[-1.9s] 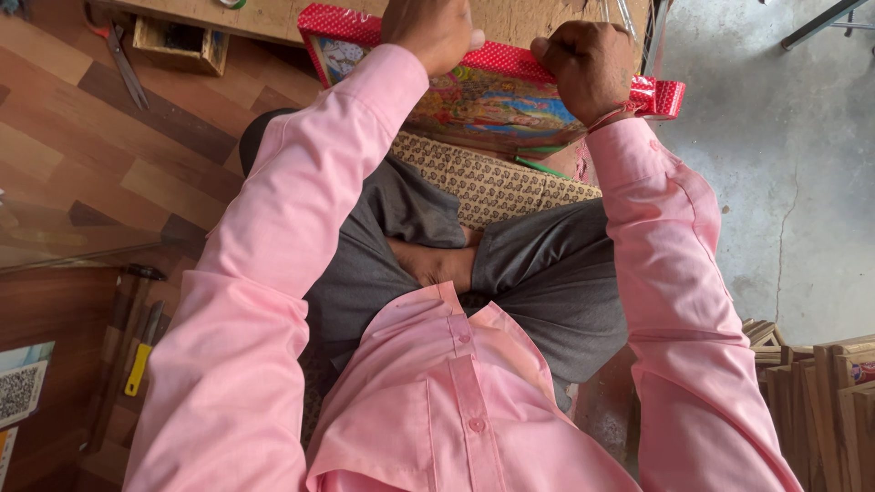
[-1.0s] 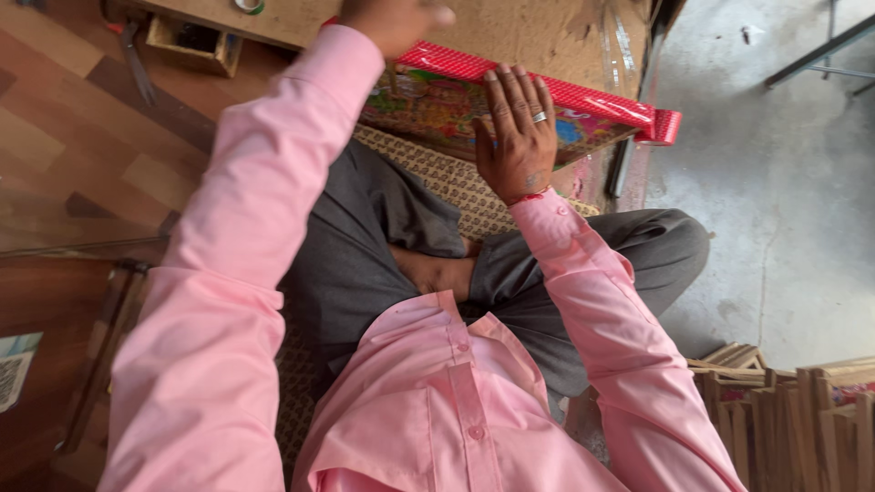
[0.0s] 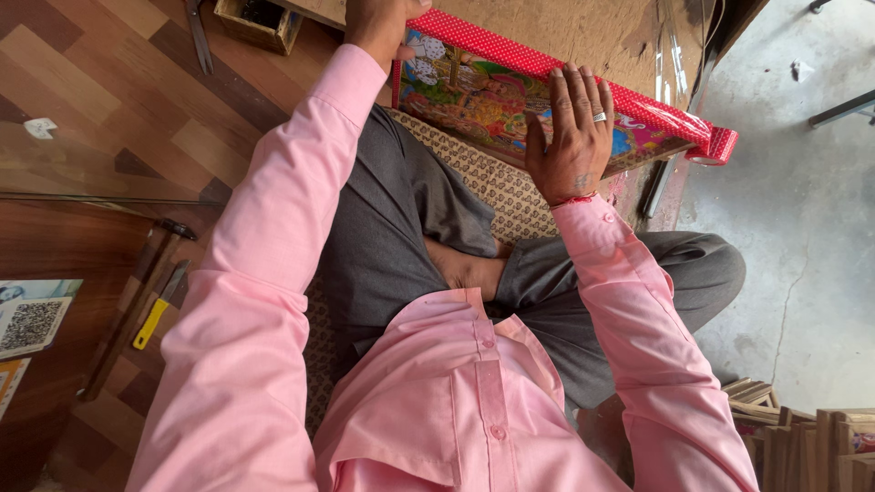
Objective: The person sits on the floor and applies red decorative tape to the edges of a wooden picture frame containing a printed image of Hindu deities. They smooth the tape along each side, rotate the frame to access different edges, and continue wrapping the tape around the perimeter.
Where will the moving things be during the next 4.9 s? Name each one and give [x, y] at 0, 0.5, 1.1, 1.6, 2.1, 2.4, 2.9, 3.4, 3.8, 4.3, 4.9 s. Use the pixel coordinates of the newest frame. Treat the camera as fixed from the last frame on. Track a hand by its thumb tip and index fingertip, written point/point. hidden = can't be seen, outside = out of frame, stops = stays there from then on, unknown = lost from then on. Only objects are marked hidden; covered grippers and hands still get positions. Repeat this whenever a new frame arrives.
wooden picture frame with deity print: [522, 104] [548, 115] [551, 109] [572, 117] [543, 118] [552, 118] [559, 134] [572, 129] [574, 138] [556, 129] [548, 114]
roll of red polka-dot tape: [716, 146] [716, 146] [716, 146] [716, 146] [730, 165] [750, 168] [753, 182] [776, 199] [782, 209] [786, 209] [790, 181]
left hand: [423, 3]/[416, 0] outside [442, 10]/[435, 9] [459, 36]/[460, 15] [570, 131]/[598, 71] [577, 143]/[618, 86] [669, 132]/[639, 119] [666, 138]/[644, 124] [665, 137]/[644, 118] [675, 153]/[686, 145] [661, 146]/[669, 140]
right hand: [535, 115]/[560, 69] [465, 79]/[464, 31] [477, 56]/[476, 34] [477, 61]/[481, 36] [703, 116]/[704, 124] [703, 137]/[698, 142] [702, 143]/[694, 159] [720, 149]/[708, 163] [711, 149]/[704, 162] [706, 150]/[696, 165] [735, 159]/[708, 153]

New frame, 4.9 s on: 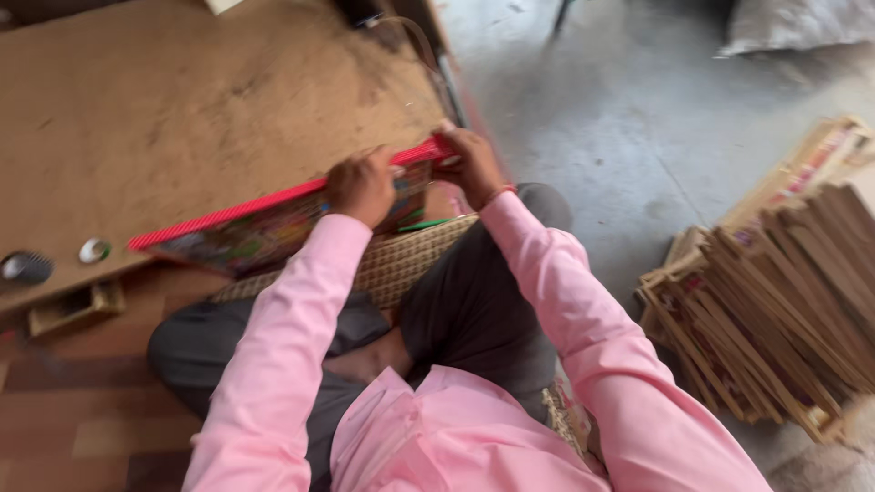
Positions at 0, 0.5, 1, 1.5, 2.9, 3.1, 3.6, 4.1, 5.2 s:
wooden picture frame with deity print: [294, 223] [283, 235] [286, 235] [285, 234] [290, 238] [280, 241] [280, 219] [252, 147] [280, 194]
roll of red polka-dot tape: [446, 148] [428, 162] [452, 139] [446, 144] [399, 177] [375, 191] [375, 191] [375, 191] [315, 212]
left hand: [389, 172]/[390, 164] [423, 163]/[415, 148] [417, 166]/[416, 147] [427, 158]/[417, 148] [155, 268]/[132, 258] [168, 263]/[139, 256] [135, 268]/[114, 270] [237, 271]/[241, 267] [352, 253]/[341, 234]
right hand: [446, 134]/[432, 142] [438, 138]/[429, 143] [442, 128]/[462, 115] [436, 135]/[446, 128] [408, 139]/[429, 121] [352, 196]/[351, 168] [341, 188]/[343, 160] [364, 129]/[355, 135] [380, 180]/[361, 201]

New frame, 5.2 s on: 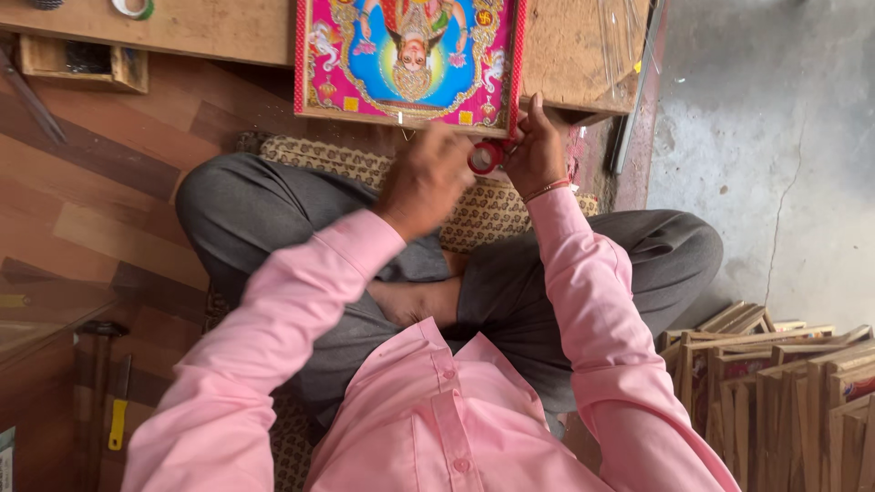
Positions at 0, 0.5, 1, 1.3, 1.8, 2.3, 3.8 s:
wooden picture frame with deity print: [410, 34] [411, 51] [420, 56] [421, 63] [409, 68] [417, 76] [417, 73]
roll of red polka-dot tape: [485, 157] [489, 158] [315, 141] [289, 116] [269, 104] [253, 110] [276, 106]
left hand: [462, 180]/[465, 152] [499, 197]/[493, 168] [344, 165]/[322, 156] [319, 129]/[281, 122] [306, 120]/[293, 91] [305, 107]/[301, 97] [306, 105]/[300, 96]
right hand: [543, 99]/[500, 107] [511, 109]/[501, 110] [525, 101]/[518, 107] [529, 103]/[529, 117] [511, 129]/[519, 112] [516, 123]/[524, 117] [525, 118]/[532, 115]

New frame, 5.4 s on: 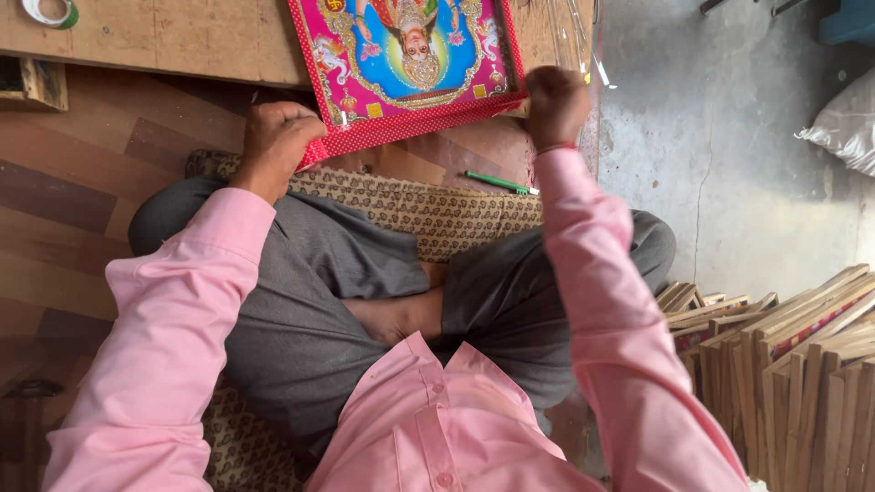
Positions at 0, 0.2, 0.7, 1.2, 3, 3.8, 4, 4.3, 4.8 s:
wooden picture frame with deity print: [407, 34] [410, 31] [400, 31] [384, 36] [401, 38] [436, 72] [451, 69] outside outside
roll of red polka-dot tape: [304, 153] [310, 155] [300, 153] [287, 152] hidden [193, 25] stops
right hand: [523, 82]/[530, 73] [571, 63]/[573, 60] [574, 58]/[577, 54] [379, 132]/[374, 109] [444, 102]/[461, 80] [420, 292]/[418, 252] [420, 299]/[421, 247] [503, 266]/[565, 204] [620, 76]/[598, 65]

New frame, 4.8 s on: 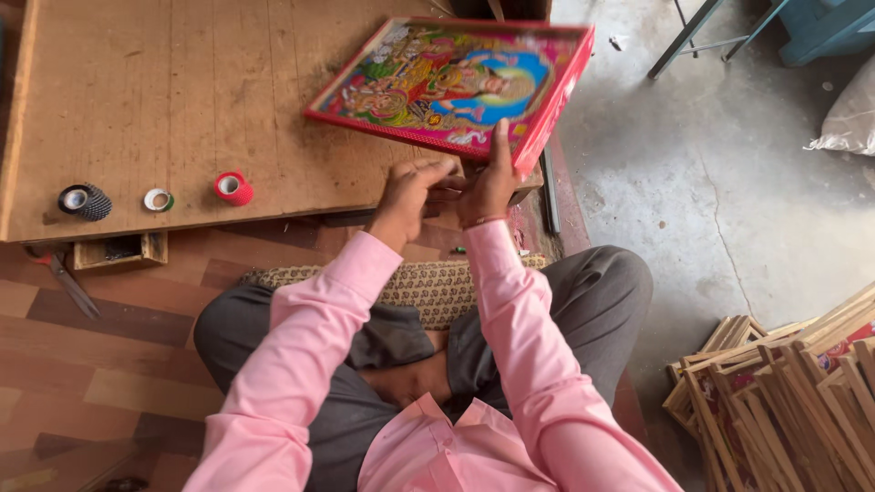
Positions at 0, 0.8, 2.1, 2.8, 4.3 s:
wooden picture frame with deity print: [448, 82] [401, 208] [407, 233] [395, 243] [383, 255]
left hand: [447, 160]/[455, 168] [337, 229]/[305, 208] [430, 157]/[405, 164] [422, 147]/[396, 149] [376, 148]/[349, 140]
right hand: [502, 138]/[492, 139] [539, 132]/[533, 120] [521, 142]/[518, 150] [503, 191]/[524, 162] [386, 224]/[377, 205]

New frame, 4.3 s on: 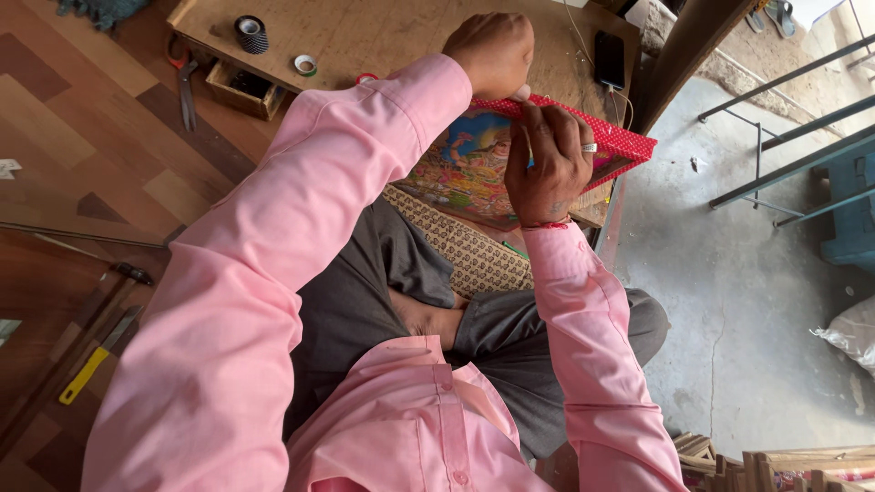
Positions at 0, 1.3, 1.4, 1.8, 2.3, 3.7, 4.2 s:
wooden picture frame with deity print: [485, 164] [496, 155] [497, 154] [495, 155] [499, 154] [498, 152] [523, 148]
left hand: [520, 92]/[505, 74] [430, 30]/[427, 48] [436, 42]/[428, 55] [441, 17]/[435, 36] [439, 61]/[431, 64] [431, 57]/[431, 65] [440, 51]/[439, 63]
right hand: [518, 123]/[527, 99] [522, 121]/[531, 103] [521, 121]/[531, 103] [520, 123]/[530, 103] [521, 121]/[531, 102] [516, 121]/[529, 102] [459, 95]/[454, 65]

